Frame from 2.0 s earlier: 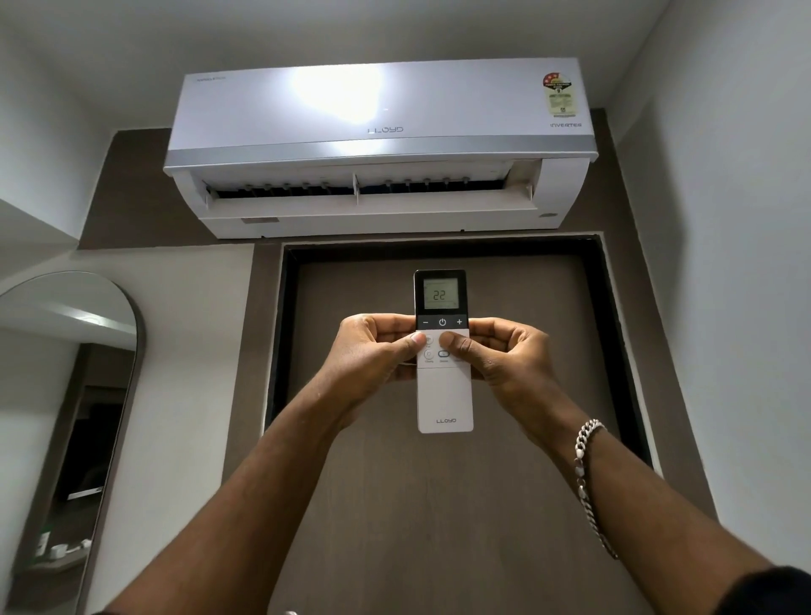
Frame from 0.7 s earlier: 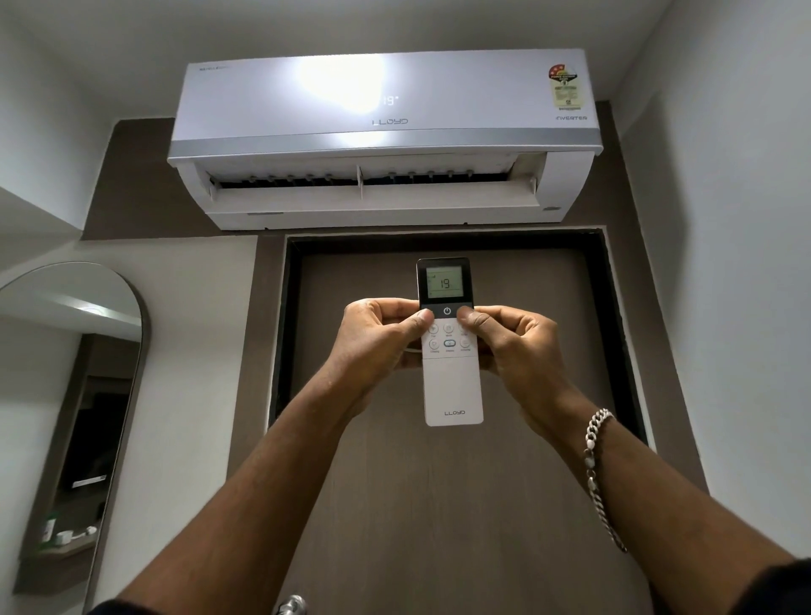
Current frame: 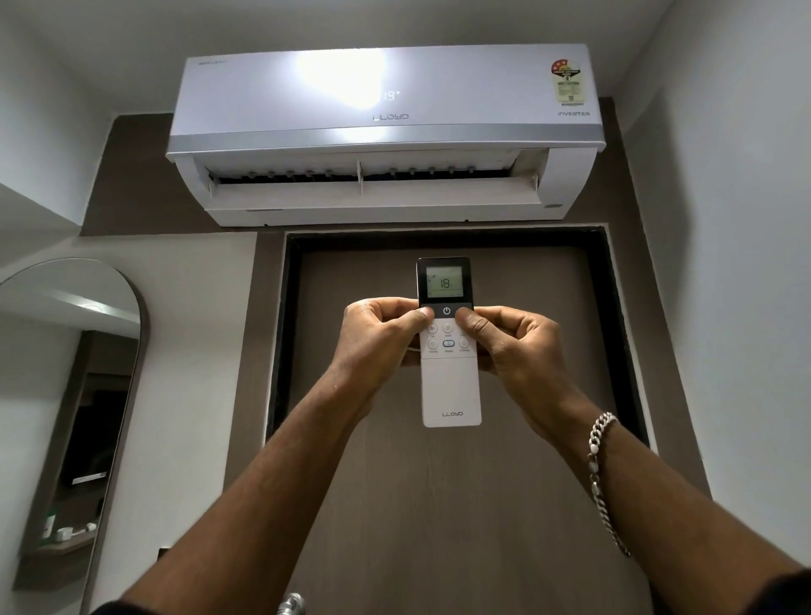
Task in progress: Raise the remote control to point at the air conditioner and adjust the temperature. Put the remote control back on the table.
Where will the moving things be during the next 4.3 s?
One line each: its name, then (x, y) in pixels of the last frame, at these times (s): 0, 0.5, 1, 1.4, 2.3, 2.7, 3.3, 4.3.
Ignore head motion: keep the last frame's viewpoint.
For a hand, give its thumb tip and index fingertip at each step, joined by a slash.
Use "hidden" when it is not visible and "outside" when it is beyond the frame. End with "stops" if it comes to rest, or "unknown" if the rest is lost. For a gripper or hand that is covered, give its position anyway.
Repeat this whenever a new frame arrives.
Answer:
white air conditioner remote control: (449, 342) (449, 340) (449, 334) (451, 333) (453, 328) (458, 353) outside hidden
left hand: (426, 308)/(425, 313) (428, 304)/(427, 311) (428, 297)/(430, 304) (428, 296)/(430, 304) (435, 288)/(431, 297) (439, 318)/(438, 324) outside unknown
right hand: (462, 314)/(456, 317) (463, 313)/(458, 316) (465, 308)/(459, 309) (467, 309)/(462, 312) (470, 304)/(463, 306) (473, 332)/(469, 334) outside unknown

